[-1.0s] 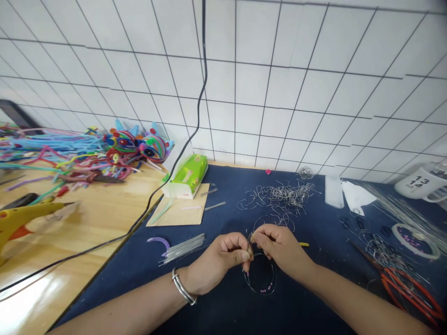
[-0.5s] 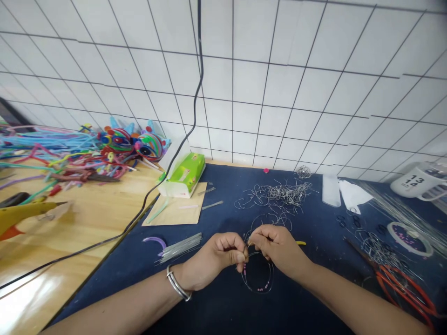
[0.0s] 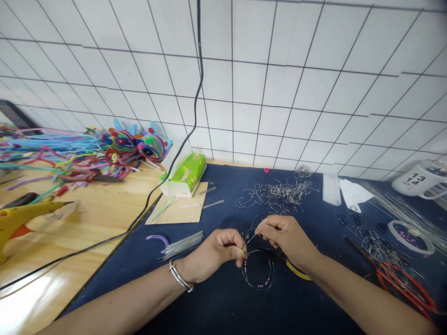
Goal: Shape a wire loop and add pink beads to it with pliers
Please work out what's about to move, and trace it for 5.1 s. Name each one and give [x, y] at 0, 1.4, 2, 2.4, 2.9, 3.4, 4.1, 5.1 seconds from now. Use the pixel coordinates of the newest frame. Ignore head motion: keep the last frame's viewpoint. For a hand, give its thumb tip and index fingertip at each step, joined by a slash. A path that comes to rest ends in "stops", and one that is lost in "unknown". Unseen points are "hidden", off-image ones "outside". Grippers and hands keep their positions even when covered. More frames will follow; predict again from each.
left hand: [246, 251]/[241, 254] [245, 252]/[241, 254] [242, 241]/[241, 243] [242, 241]/[241, 244] [243, 244]/[243, 245] [242, 251]/[242, 251] [248, 251]/[251, 251] [247, 253]/[246, 257]
right hand: [259, 227]/[257, 235] [254, 233]/[255, 241] [252, 235]/[253, 244] [250, 237]/[251, 248] [247, 240]/[250, 246] [243, 246]/[244, 244] [246, 239]/[251, 240] [245, 246]/[246, 246]

